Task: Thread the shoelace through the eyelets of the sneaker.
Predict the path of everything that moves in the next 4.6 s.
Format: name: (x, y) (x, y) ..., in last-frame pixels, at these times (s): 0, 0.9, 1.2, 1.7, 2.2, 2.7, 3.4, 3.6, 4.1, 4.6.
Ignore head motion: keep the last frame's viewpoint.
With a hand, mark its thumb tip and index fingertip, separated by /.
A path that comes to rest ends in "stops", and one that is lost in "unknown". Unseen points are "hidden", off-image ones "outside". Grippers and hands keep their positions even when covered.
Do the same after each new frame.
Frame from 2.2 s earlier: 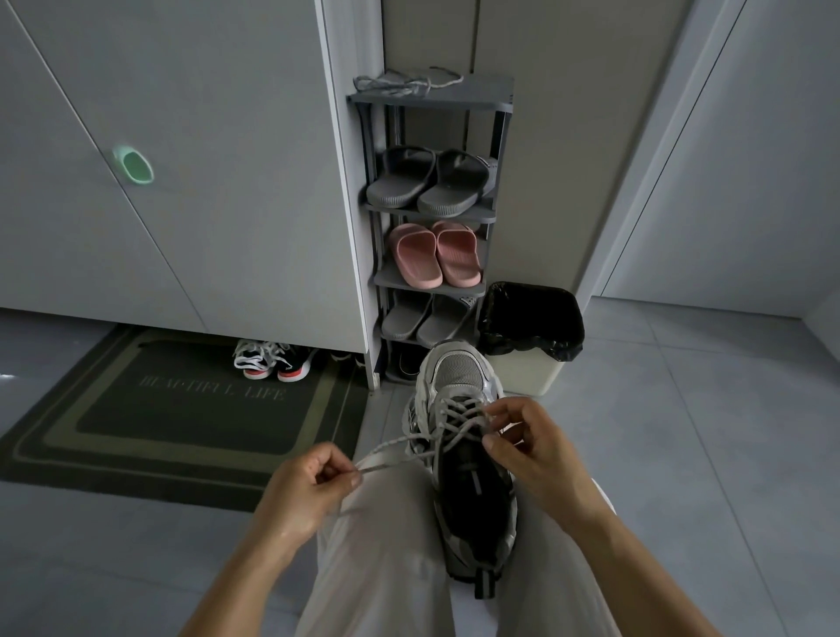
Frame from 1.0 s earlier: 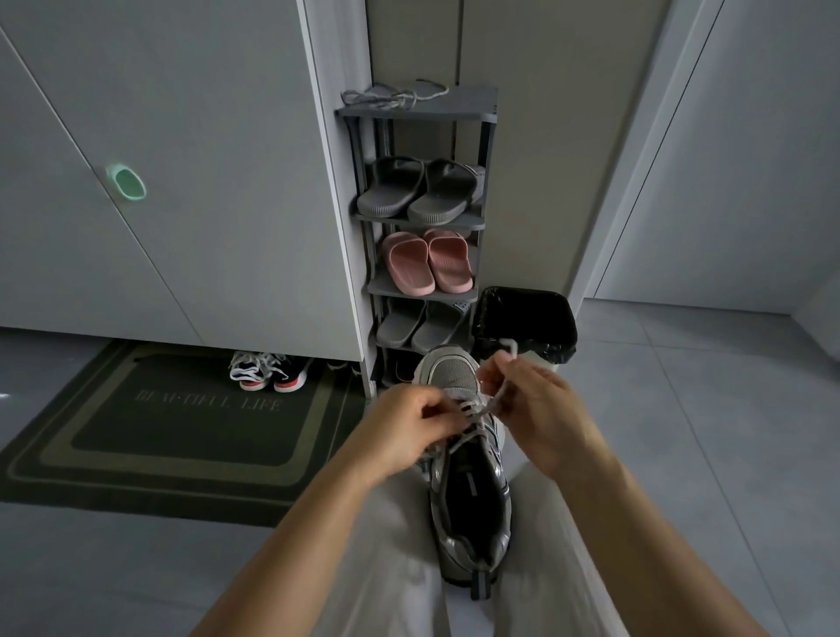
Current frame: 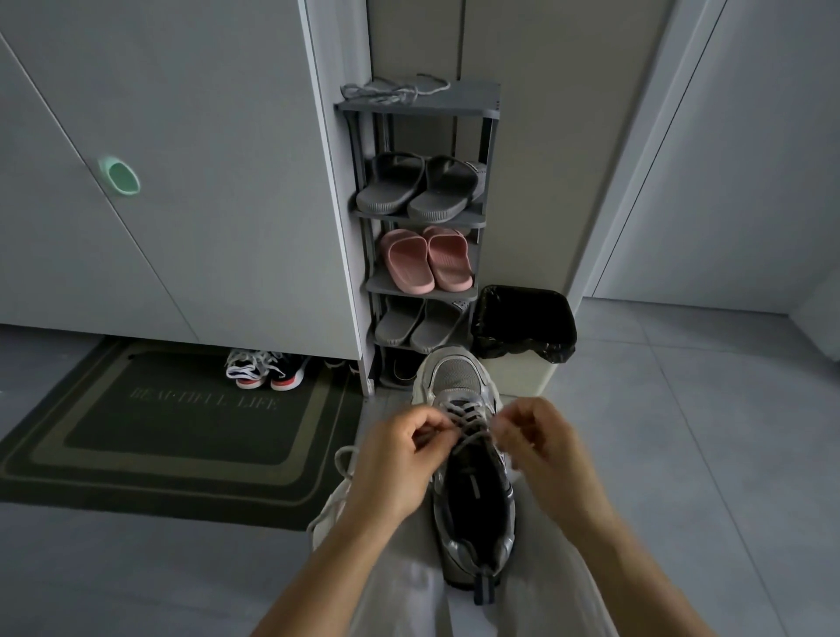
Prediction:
left hand: (457, 429)/(462, 431) (494, 451)/(495, 455) (501, 464)/(501, 449) (434, 454)/(425, 453) (466, 462)/(443, 456) (444, 460)/(428, 464) (447, 480)/(431, 468) (442, 526)/(461, 423) (468, 469)/(472, 459) (463, 449)/(471, 441)
right hand: (486, 424)/(493, 423) (505, 462)/(502, 451) (517, 448)/(513, 450) (622, 424)/(616, 427) (498, 426)/(509, 452) (567, 418)/(569, 432) (496, 476)/(509, 473) (498, 490)/(508, 487) (504, 475)/(513, 500) (486, 430)/(438, 423)

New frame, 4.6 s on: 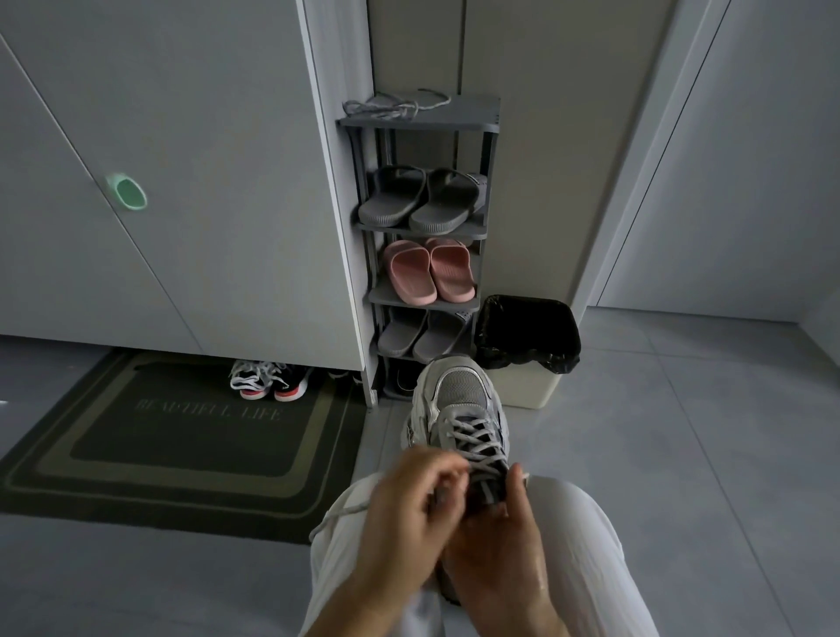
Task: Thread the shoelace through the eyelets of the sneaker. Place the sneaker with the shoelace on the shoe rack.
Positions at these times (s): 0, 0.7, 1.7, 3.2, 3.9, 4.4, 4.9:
grey sneaker: (470, 470) (469, 479) (468, 482) (467, 509) (475, 392) (499, 117) (462, 109)
grey shoelace: (476, 447) (479, 466) (479, 469) (470, 490) (476, 352) (492, 40) (422, 82)
grey shoelace: (392, 106) (392, 106) (392, 106) (392, 106) (392, 106) (392, 106) (381, 83)
left hand: (462, 465)/(470, 457) (463, 453)/(466, 439) (464, 458)/(465, 448) (473, 579)/(450, 489) (459, 383)/(456, 333) (435, 50)/(419, 37) (372, 106)/(369, 108)
right hand: (486, 445)/(438, 437) (476, 498)/(442, 456) (483, 538)/(442, 473) (504, 559)/(520, 546) (499, 381)/(500, 343) (534, 55)/(533, 64) (478, 19)/(484, 35)

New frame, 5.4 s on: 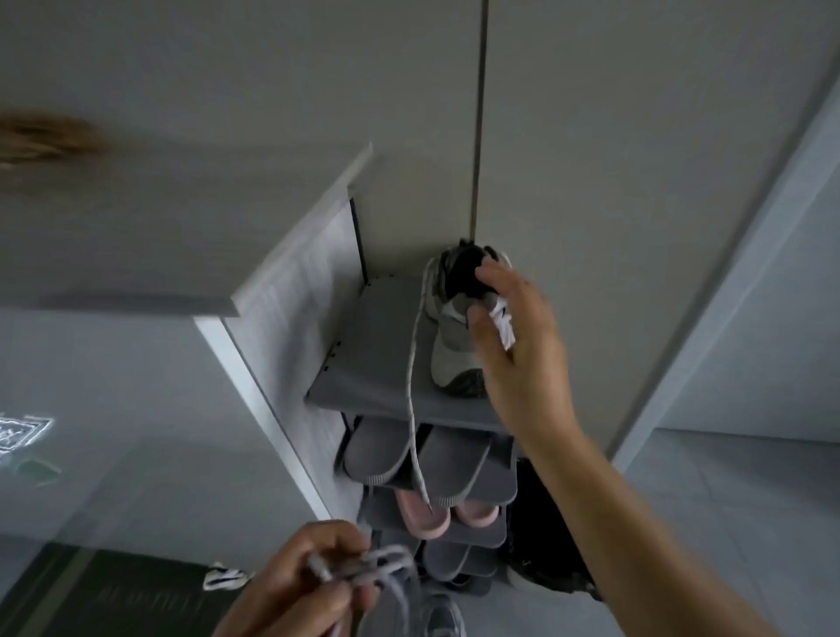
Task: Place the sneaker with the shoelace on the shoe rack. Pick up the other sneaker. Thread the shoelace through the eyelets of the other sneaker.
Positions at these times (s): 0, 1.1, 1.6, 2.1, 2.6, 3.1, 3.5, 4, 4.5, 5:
grey sneaker: (462, 322) (482, 407) stops
grey sneaker: (442, 617) (442, 617) (442, 617) (442, 617) (442, 617) outside (436, 634) (470, 629) outside outside
grey shoelace: (374, 571) outside outside outside outside outside outside outside outside outside
left hand: (381, 633)/(391, 532) outside outside outside outside outside outside outside outside outside
right hand: (474, 304)/(477, 269) outside outside outside outside outside outside outside outside outside

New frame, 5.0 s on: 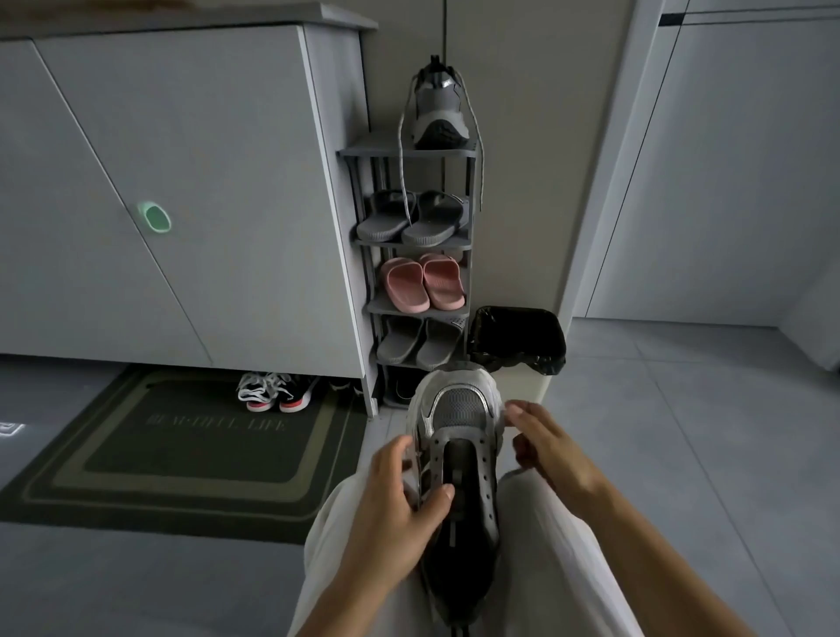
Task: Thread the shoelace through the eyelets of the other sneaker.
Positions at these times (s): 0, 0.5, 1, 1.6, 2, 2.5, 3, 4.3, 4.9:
grey sneaker: (458, 493) (458, 480) (456, 478) (457, 481) (457, 477) (465, 479) (451, 481) (437, 482) (434, 481)
grey shoelace: (505, 420) (488, 413) (487, 429) (502, 464) (484, 436) (478, 427) (450, 440) (433, 434) (424, 442)
left hand: (457, 488)/(426, 434) (462, 440)/(463, 431) (459, 446)/(470, 432) (453, 444)/(464, 428) (448, 441)/(461, 426) (472, 454)/(471, 435) (423, 453)/(419, 452) (425, 449)/(438, 425) (426, 448)/(433, 422)
right hand: (504, 407)/(496, 415) (507, 427)/(483, 411) (484, 421)/(486, 430) (476, 420)/(470, 422) (463, 435)/(472, 423) (483, 445)/(466, 420) (468, 468)/(467, 415) (448, 480)/(446, 461) (439, 454)/(440, 455)

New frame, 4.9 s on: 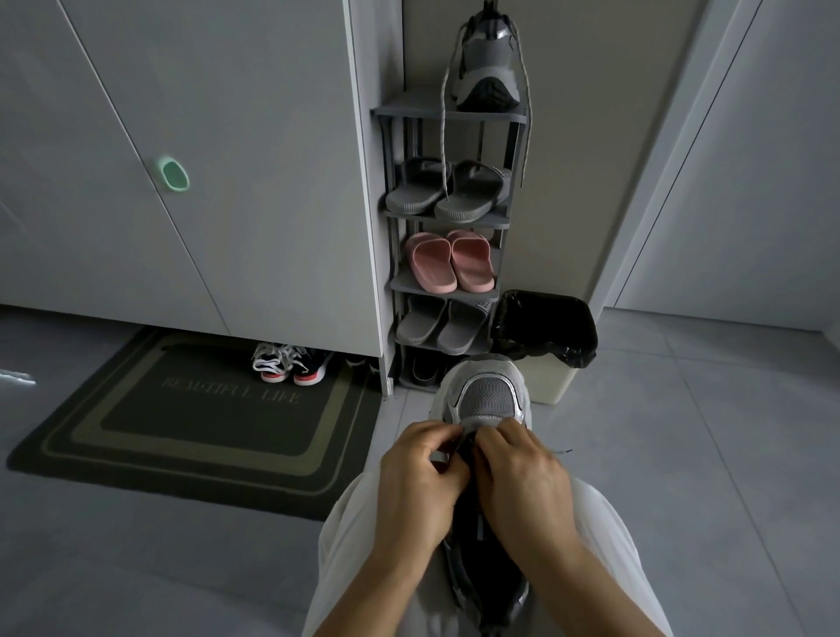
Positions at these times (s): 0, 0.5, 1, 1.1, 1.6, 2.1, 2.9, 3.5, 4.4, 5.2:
grey sneaker: (472, 491) (480, 493) (481, 493) (481, 491) (474, 486) (480, 483) (479, 462) stops
grey shoelace: (459, 444) (443, 455) (447, 451) (447, 452) (441, 451) (443, 421) (509, 415) (420, 388) (529, 370) (528, 363)
left hand: (461, 450)/(470, 422) (469, 452)/(473, 421) (461, 459)/(471, 422) (462, 459)/(470, 424) (458, 456)/(468, 420) (407, 395)/(413, 397) (417, 376)/(403, 362) (327, 246)/(339, 267) (412, 233)/(414, 247) (440, 327)/(443, 316)
right hand: (476, 458)/(476, 459) (479, 448)/(475, 451) (475, 442)/(470, 439) (473, 437)/(467, 433) (470, 442)/(466, 443) (502, 416)/(512, 399) (536, 398)/(532, 382) (525, 355)/(515, 345) (549, 309)/(540, 299) (540, 283)/(532, 271)

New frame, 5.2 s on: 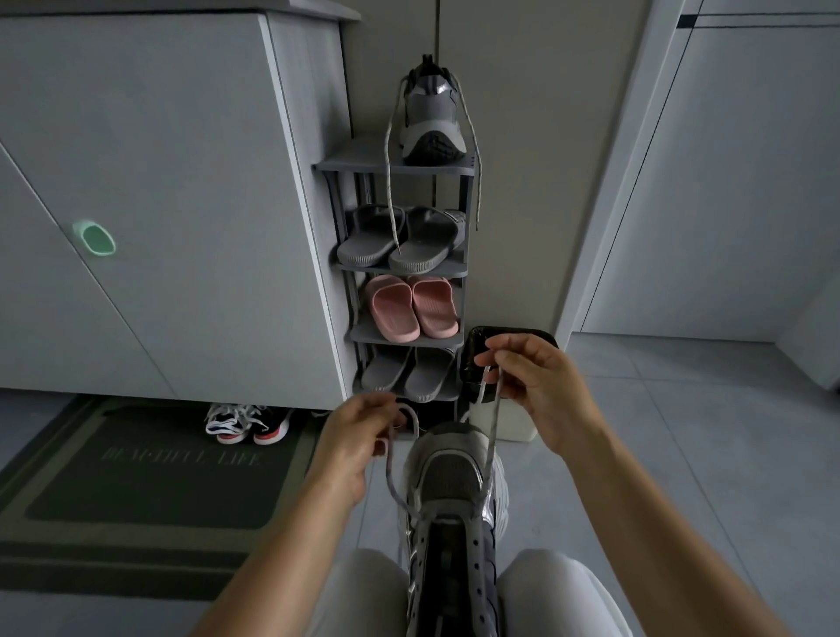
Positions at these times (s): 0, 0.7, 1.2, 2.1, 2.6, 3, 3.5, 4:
grey shoelace: (491, 447) (485, 440) (503, 465) (491, 454) (474, 400) (477, 395) (486, 389) (484, 500)
left hand: (394, 408)/(396, 397) (389, 295)/(382, 288) (417, 467)/(416, 495) (406, 392)/(412, 393) (436, 317)/(438, 310) (428, 305)/(424, 292) (473, 344)/(473, 334) (438, 405)/(438, 405)
right hand: (497, 355)/(487, 344) (488, 354)/(476, 345) (491, 370)/(478, 359) (501, 389)/(497, 365) (467, 320)/(459, 313) (476, 315)/(461, 306) (485, 302)/(466, 286) (489, 411)/(478, 377)

